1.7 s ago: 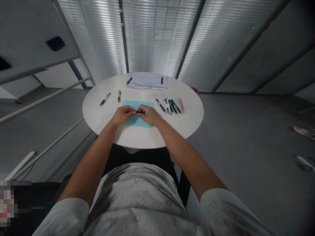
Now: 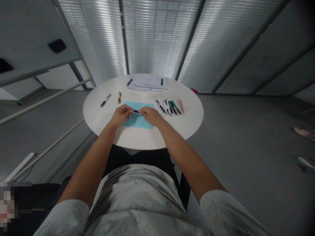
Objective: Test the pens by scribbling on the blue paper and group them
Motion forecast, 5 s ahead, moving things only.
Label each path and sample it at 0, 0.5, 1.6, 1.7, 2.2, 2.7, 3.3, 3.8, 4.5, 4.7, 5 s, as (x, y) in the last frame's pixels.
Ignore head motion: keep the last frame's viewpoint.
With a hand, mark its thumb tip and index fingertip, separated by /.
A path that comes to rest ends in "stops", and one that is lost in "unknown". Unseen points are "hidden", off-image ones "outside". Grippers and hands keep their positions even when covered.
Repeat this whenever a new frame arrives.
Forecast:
blue pen with black grip: (139, 111) (139, 111) (138, 111) (138, 111) (137, 105) (138, 107) stops
left hand: (134, 111)/(131, 111) (135, 111)/(131, 110) (132, 111)/(129, 110) (131, 110)/(128, 109) (129, 107)/(126, 107) (131, 108)/(127, 107) (131, 108)/(128, 108) (132, 108)/(128, 109) stops
right hand: (139, 112)/(139, 114) (140, 113)/(138, 111) (139, 110)/(141, 110) (140, 110)/(142, 108) (144, 103)/(147, 102) (147, 99)/(147, 103) (148, 100)/(147, 101) (146, 99)/(150, 105) stops

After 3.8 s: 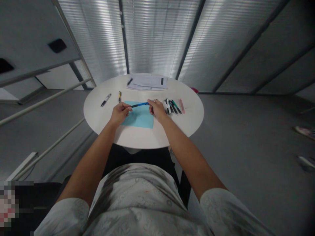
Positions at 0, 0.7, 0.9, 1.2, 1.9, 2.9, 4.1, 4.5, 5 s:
blue pen with black grip: (139, 105) (140, 105) (140, 105) (140, 105) (142, 105) (151, 102) (156, 102) stops
right hand: (146, 99)/(150, 104) (148, 100)/(151, 106) (148, 100)/(151, 106) (148, 100)/(151, 107) (154, 94)/(146, 101) (158, 90)/(153, 99) (152, 97)/(152, 104) (153, 100)/(156, 94) (154, 104)/(154, 93)

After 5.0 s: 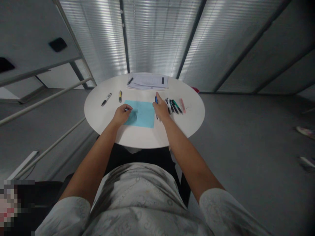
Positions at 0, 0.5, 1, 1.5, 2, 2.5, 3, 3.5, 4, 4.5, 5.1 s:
white pen with black grip: (107, 99) (107, 99) (107, 99) (109, 96) (109, 97) (110, 98) (122, 100) (140, 103) stops
left hand: (131, 111)/(131, 110) (130, 111)/(131, 109) (118, 105)/(115, 101) (113, 105)/(111, 100) (109, 106)/(107, 102) (100, 101)/(102, 102) unknown
right hand: (154, 104)/(155, 93) (158, 108)/(153, 101) (159, 106)/(155, 105) (154, 105)/(152, 108) (153, 106)/(151, 109) (152, 106)/(149, 108) (151, 100)/(148, 103) (149, 97)/(149, 105) (149, 102)/(148, 104) (150, 100)/(150, 103) (148, 100)/(150, 103)

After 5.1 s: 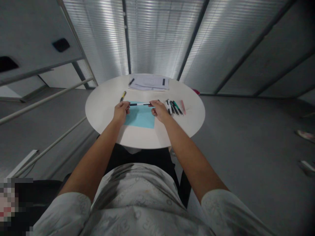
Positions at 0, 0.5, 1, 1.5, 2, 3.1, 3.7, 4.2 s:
white pen with black grip: (140, 104) (140, 105) (141, 105) (140, 104) (139, 104) (141, 108) (145, 105) (148, 103)
small pen tip cone: hidden hidden hidden hidden hidden hidden (125, 101) (134, 112)
left hand: (129, 102)/(129, 104) (130, 102)/(128, 106) (131, 104)/(130, 105) (130, 104)/(129, 106) (131, 104)/(128, 106) (131, 104)/(128, 106) (127, 102)/(127, 102) (135, 112)/(137, 110)

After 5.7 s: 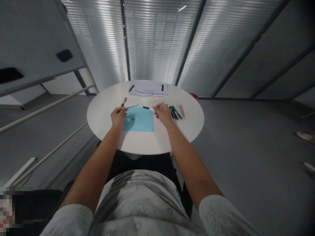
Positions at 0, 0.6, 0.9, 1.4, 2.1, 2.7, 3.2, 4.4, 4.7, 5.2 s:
white pen with black grip: (152, 109) (152, 110) (152, 110) (157, 111) (157, 107) (146, 115) stops
thin pen ink refill: (131, 107) (135, 110) (135, 111) (135, 111) (135, 111) (135, 112) (139, 109) (137, 116) stops
left hand: (126, 108)/(124, 109) (129, 111)/(128, 111) (129, 111)/(128, 111) (129, 111)/(128, 111) (130, 111)/(129, 111) (131, 112)/(130, 111) (129, 113)/(130, 113) (118, 109)/(118, 110) stops
right hand: (152, 106)/(156, 108) (149, 109)/(153, 110) (151, 109)/(153, 110) (155, 111)/(155, 110) (154, 105)/(152, 106) (146, 118)/(143, 112) (145, 114)/(146, 116) (157, 106)/(156, 106) (156, 107)/(155, 108) (149, 114)/(146, 113)

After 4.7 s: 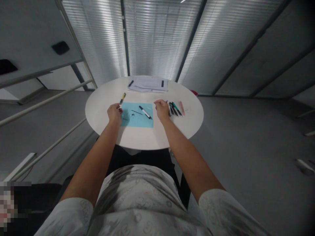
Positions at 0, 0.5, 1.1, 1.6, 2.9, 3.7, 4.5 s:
white pen with black grip: (145, 112) (145, 112) (146, 111) (151, 105) (143, 104) (140, 111) (141, 111)
thin pen ink refill: (137, 112) (137, 112) (137, 112) (137, 112) (135, 109) (130, 107) hidden
left hand: (118, 104)/(118, 104) (119, 105)/(118, 105) (120, 105)/(120, 105) (121, 106)/(122, 105) (136, 111)/(136, 110) (128, 105)/(129, 107) (132, 106)/(132, 109)
right hand: (156, 103)/(155, 104) (149, 110)/(146, 109) (145, 113)/(144, 109) (151, 108)/(149, 103) (139, 110)/(138, 109) (139, 111)/(134, 107) (138, 112)/(136, 111)

